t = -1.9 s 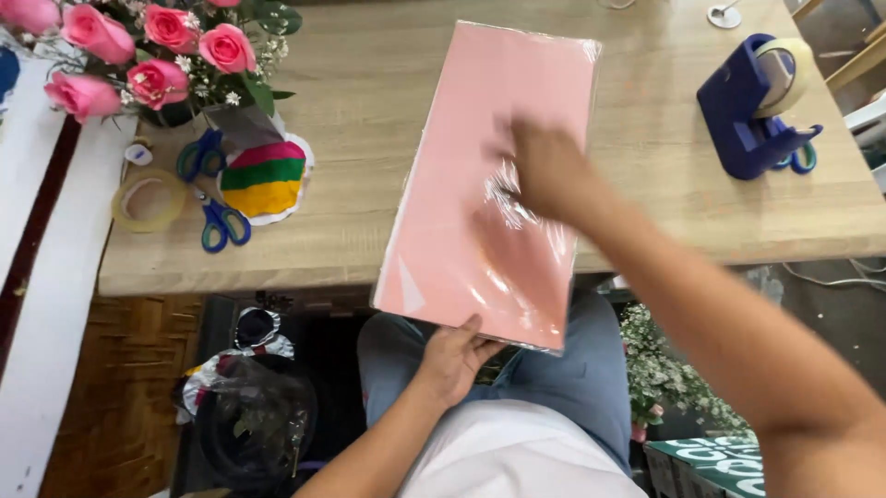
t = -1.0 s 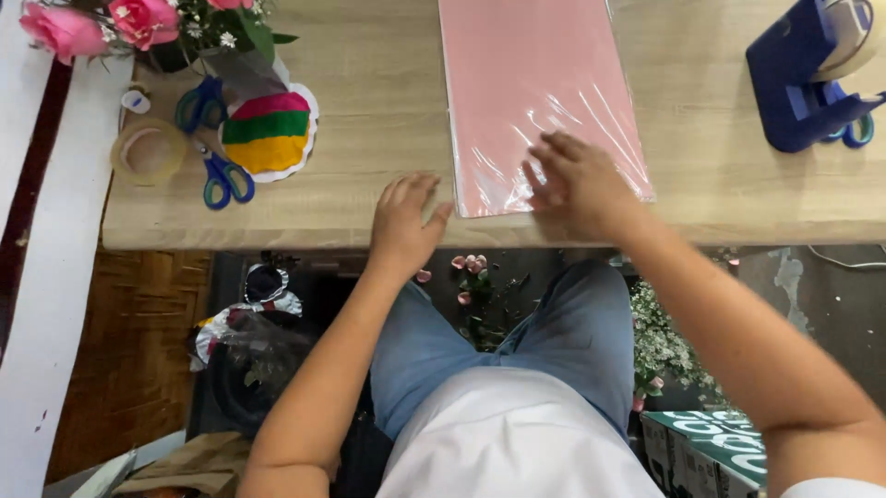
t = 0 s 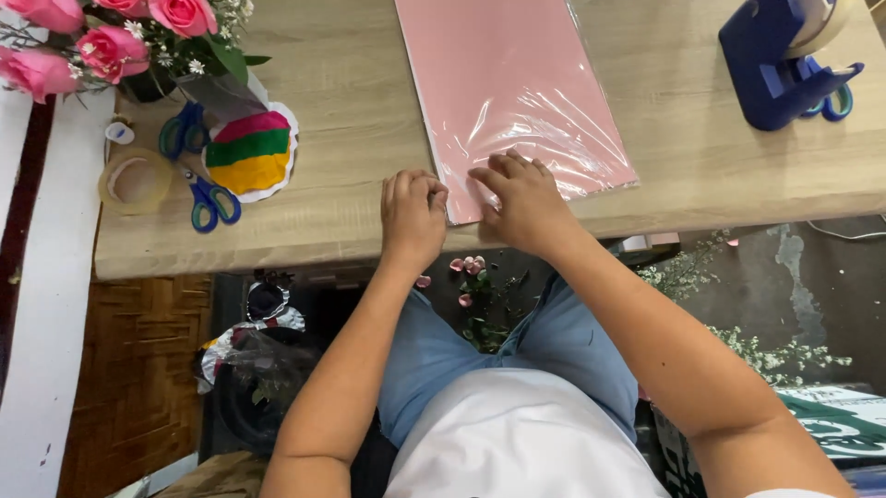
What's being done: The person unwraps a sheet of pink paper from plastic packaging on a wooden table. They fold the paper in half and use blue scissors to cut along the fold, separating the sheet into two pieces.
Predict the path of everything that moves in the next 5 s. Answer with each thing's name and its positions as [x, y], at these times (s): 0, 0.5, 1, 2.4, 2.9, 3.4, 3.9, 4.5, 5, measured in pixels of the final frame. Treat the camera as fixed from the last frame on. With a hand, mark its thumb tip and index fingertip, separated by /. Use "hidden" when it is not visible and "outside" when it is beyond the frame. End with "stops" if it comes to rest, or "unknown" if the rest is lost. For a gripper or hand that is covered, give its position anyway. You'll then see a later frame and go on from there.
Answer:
plastic pack of pink paper: [505, 86] [506, 84] [504, 90] [508, 78] [502, 70] [501, 67] [507, 72] [511, 91] [505, 95]
left hand: [445, 195]/[439, 196] [426, 173]/[429, 167] [453, 156]/[446, 125] [515, 144]/[511, 107] [524, 153]/[514, 114] [523, 154]/[514, 115] [522, 156]/[513, 116] [505, 238]/[495, 191] [490, 227]/[483, 221]
right hand: [485, 209]/[474, 175] [454, 203]/[453, 199] [452, 201]/[451, 199] [514, 207]/[515, 198] [539, 208]/[540, 188] [576, 218]/[570, 203] [612, 217]/[610, 208] [581, 217]/[585, 208] [520, 247]/[514, 230]

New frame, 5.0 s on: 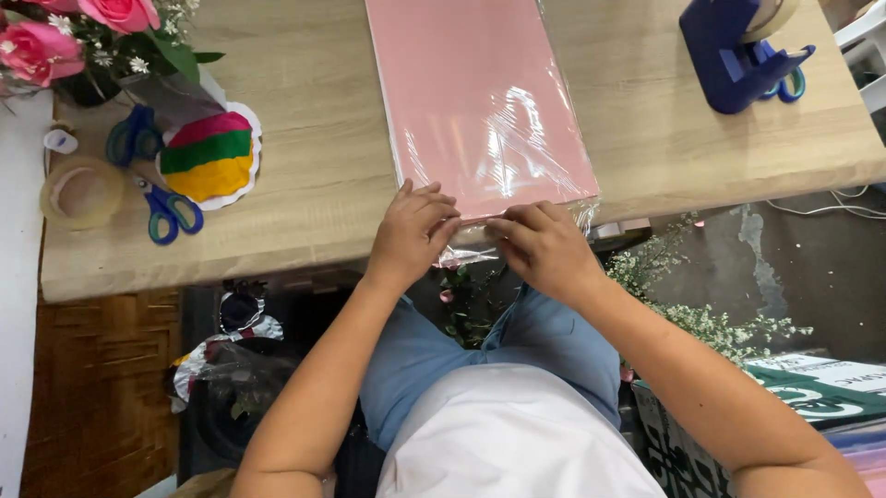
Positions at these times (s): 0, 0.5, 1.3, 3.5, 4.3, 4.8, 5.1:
plastic pack of pink paper: [473, 86] [476, 95] [476, 101] [567, 240] [419, 281] [447, 298] [447, 300]
left hand: [465, 222]/[459, 216] [460, 229]/[454, 207] [431, 205]/[427, 187] [517, 331]/[496, 270] [440, 260]/[447, 267] [451, 302]/[457, 290] [443, 308]/[451, 296]
right hand: [497, 240]/[490, 224] [489, 232]/[483, 216] [482, 228]/[480, 206] [646, 186]/[576, 139] [453, 301]/[443, 291] [458, 298]/[462, 290] [463, 295]/[467, 295]

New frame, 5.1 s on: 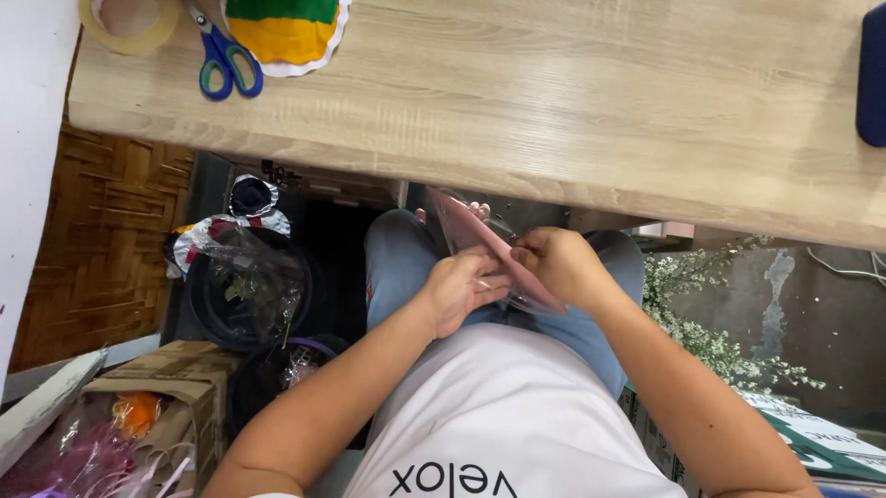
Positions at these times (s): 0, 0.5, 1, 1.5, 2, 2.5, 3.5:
plastic pack of pink paper: [494, 252] [487, 254] [485, 260] [481, 261] [479, 259] [482, 266] [462, 257]
left hand: [491, 260]/[497, 249] [479, 265]/[476, 257] [476, 269]/[472, 259] [471, 264]/[471, 256] [469, 270]/[466, 259] [466, 267]/[466, 255] [459, 256]/[462, 255]
right hand: [514, 252]/[516, 253] [505, 261]/[510, 257] [506, 262]/[505, 262] [500, 263]/[507, 267] [509, 275]/[510, 273] [517, 270]/[525, 276] [530, 276]/[549, 268]

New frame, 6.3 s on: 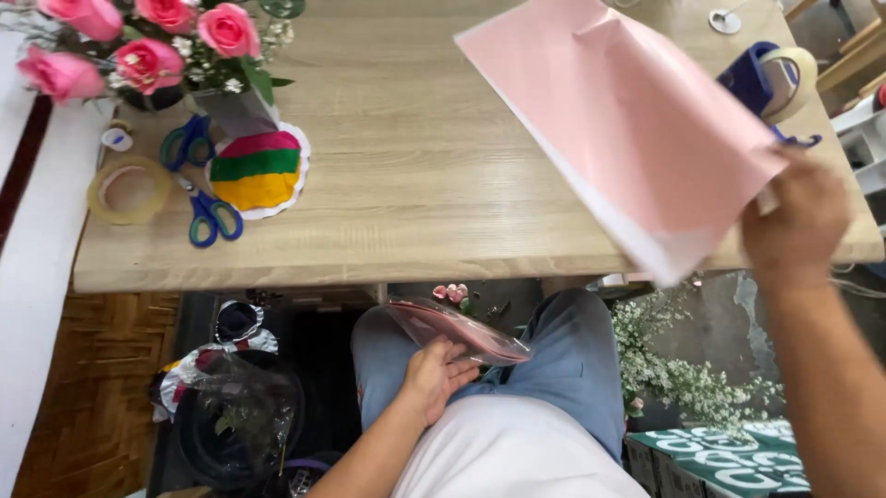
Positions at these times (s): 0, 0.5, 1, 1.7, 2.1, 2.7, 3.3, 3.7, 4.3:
plastic pack of pink paper: [457, 332] [467, 331] [467, 334] [468, 329] [467, 324] [441, 328] [471, 315] [523, 296] [524, 310]
folded pink paper sheet: [623, 125] [561, 133] [512, 121] [497, 126] stops
left hand: [446, 341]/[456, 339] [449, 338]/[458, 340] [449, 342]/[459, 340] [450, 337]/[455, 339] [451, 330]/[463, 335] [376, 319]/[391, 311] [390, 322]/[390, 310] [418, 311]/[347, 242] [454, 298]/[448, 285]
right hand: [768, 179]/[770, 152] [610, 267]/[621, 269] [573, 266]/[569, 234] [585, 305]/[577, 288] [531, 385]/[530, 348] [506, 357]/[501, 351] [622, 327]/[620, 313] [794, 292]/[782, 272] [795, 309]/[759, 294]

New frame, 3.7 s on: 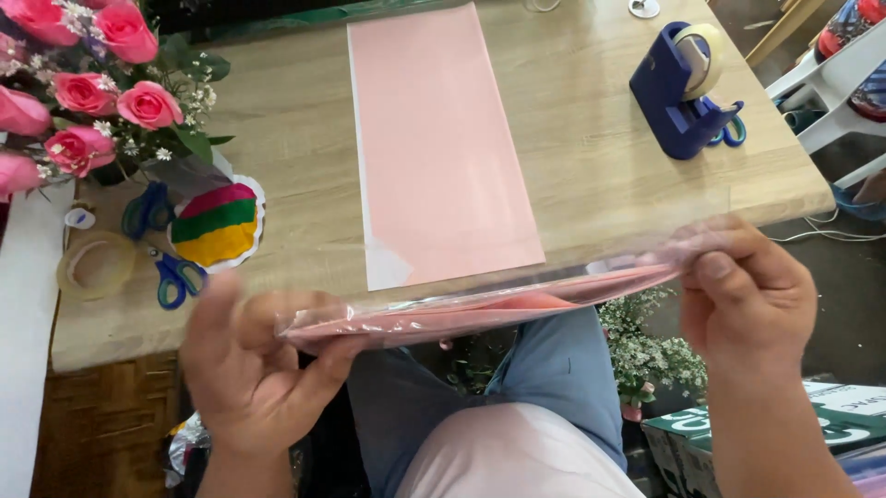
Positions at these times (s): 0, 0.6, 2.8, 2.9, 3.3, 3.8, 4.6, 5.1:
plastic pack of pink paper: [485, 304] [486, 318] outside [862, 489] stops
folded pink paper sheet: [436, 142] [436, 142] [436, 142] [436, 142] [436, 142] [426, 147] [420, 174] [426, 188]
blue-handled scissors: [727, 127] [727, 127] [727, 127] [727, 127] [727, 127] [733, 138] [637, 281] [586, 340]
left hand: [347, 340]/[245, 291] [368, 324]/[359, 313] [425, 292]/[415, 235] [422, 299]/[407, 237] [412, 297]/[378, 236] [409, 300]/[377, 242] [446, 339]/[442, 331] [493, 280]/[511, 293]
right hand: [706, 262]/[695, 244] [709, 279]/[676, 269] outside unknown

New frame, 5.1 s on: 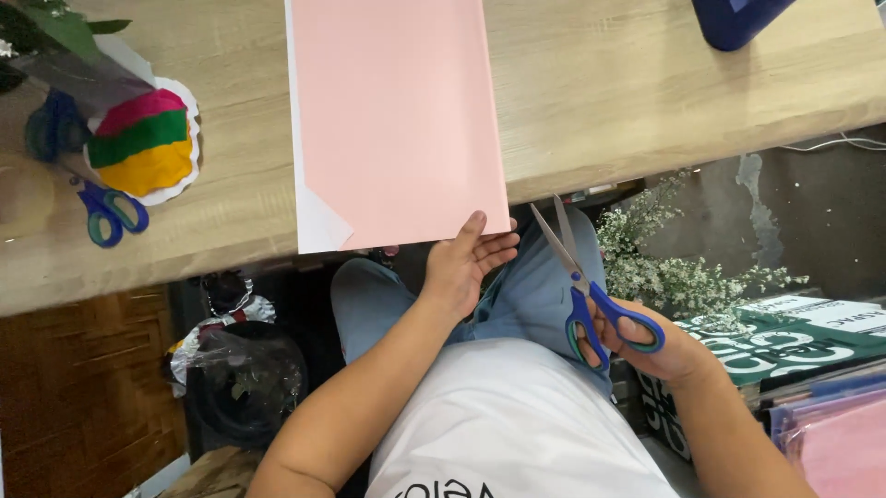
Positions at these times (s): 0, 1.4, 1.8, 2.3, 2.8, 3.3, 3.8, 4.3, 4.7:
folded pink paper sheet: [395, 97] [391, 90] [389, 88] [393, 86] [384, 68] stops
blue-handled scissors: [581, 284] [677, 182] [646, 193] [630, 195] [657, 184] [820, 63] [821, 57] [822, 50] [824, 41]
blue-handled scissors: [57, 125] [57, 125] [57, 125] [57, 125] [57, 125] [57, 125] [47, 106] [93, 249] [432, 196]
left hand: [479, 212]/[500, 225] [452, 250]/[441, 233] [440, 240]/[430, 246] [437, 245]/[418, 242] [398, 318]/[409, 294] [30, 122]/outside [36, 115]/[2, 113] [88, 300]/[61, 299] [408, 248]/[400, 228]
right hand: [620, 320]/[576, 327] [660, 236]/[652, 226] [644, 247]/[631, 236] [631, 236]/[621, 229] [656, 229]/[649, 219] [776, 107]/[787, 117] unknown

